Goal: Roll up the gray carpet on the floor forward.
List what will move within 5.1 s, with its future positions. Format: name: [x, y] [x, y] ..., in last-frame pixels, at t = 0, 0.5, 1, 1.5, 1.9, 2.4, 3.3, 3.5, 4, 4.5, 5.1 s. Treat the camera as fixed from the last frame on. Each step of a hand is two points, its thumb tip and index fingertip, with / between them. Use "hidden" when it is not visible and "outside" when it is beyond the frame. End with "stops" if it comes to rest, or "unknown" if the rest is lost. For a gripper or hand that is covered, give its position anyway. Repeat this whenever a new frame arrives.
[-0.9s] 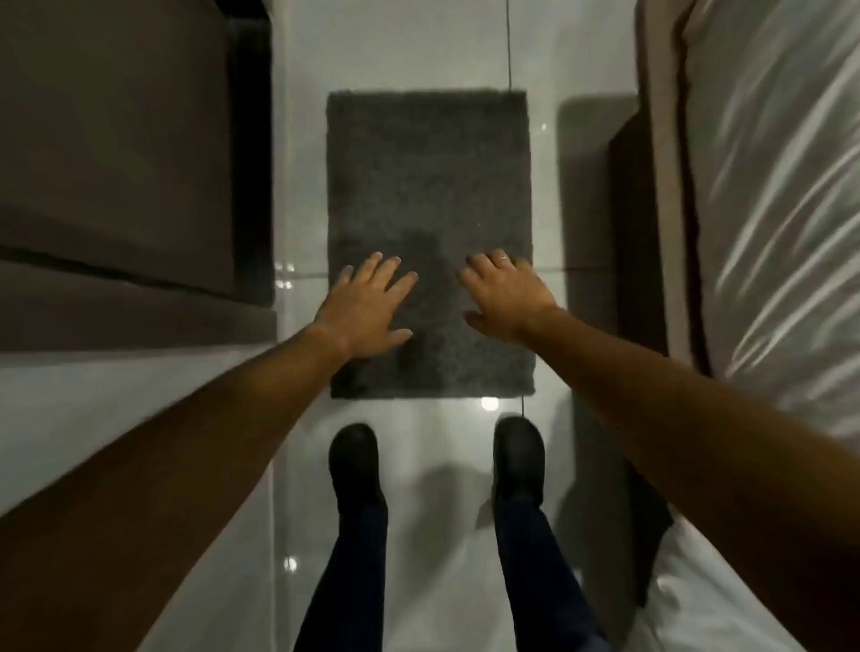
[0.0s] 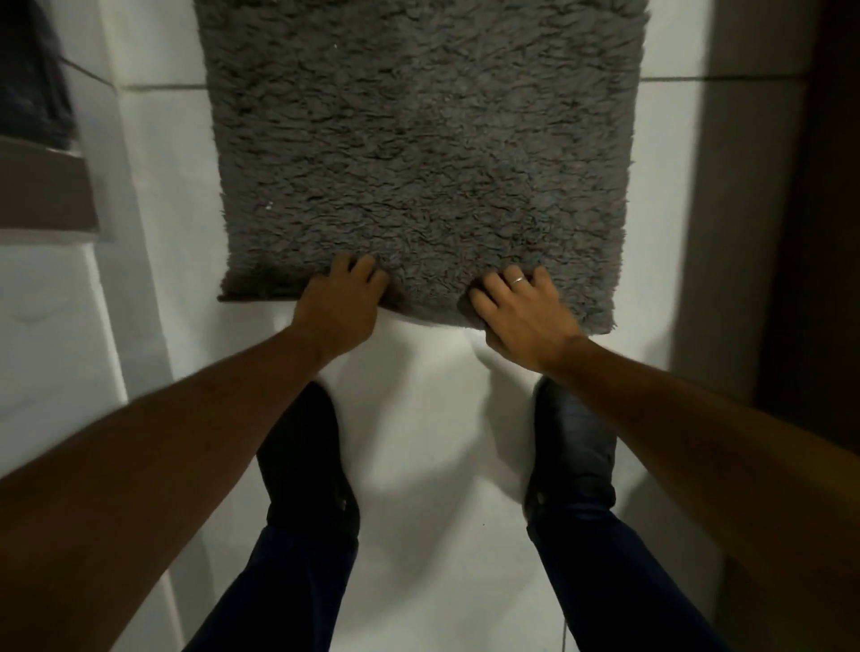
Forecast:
gray shaggy carpet with cream backing: [425, 121] [430, 101] [428, 81] [431, 68] [429, 61] [426, 87] [425, 103] [425, 98] [426, 91] [434, 159] [435, 151]
left hand: [366, 304]/[372, 278] [352, 267]/[348, 244] [355, 250]/[356, 229] [369, 250]/[353, 192] [353, 211]/[355, 181] [375, 277]/[372, 212] [355, 310]/[366, 251] [391, 328]/[364, 225] [359, 243]/[359, 173] [365, 277]/[367, 194] [359, 248]/[349, 185]
right hand: [493, 331]/[489, 297] [503, 256]/[498, 231] [494, 256]/[501, 237] [501, 191]/[506, 170] [507, 206]/[506, 179] [505, 213]/[513, 180] [503, 273]/[499, 234] [505, 257]/[508, 195] [496, 229]/[506, 171] [479, 313]/[509, 211] [496, 247]/[504, 173]

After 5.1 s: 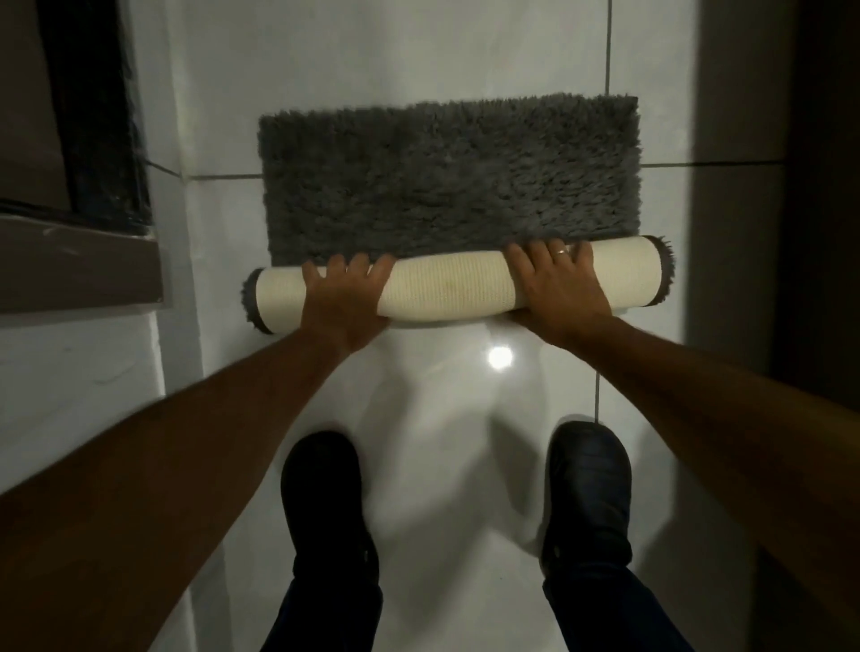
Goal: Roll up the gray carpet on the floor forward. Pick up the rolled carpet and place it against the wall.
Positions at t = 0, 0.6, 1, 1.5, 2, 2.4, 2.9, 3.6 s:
gray shaggy carpet with cream backing: [454, 235] [463, 271] [465, 231] [465, 234] [442, 218] outside hidden hidden
left hand: [386, 316]/[379, 262] [386, 315]/[385, 260] [416, 282]/[389, 190] [413, 281]/[390, 206] [407, 244]/[393, 137] unknown
right hand: [509, 316]/[515, 252] [493, 303]/[512, 217] [450, 265]/[479, 188] [422, 242]/[428, 173] [426, 246]/[438, 183] unknown

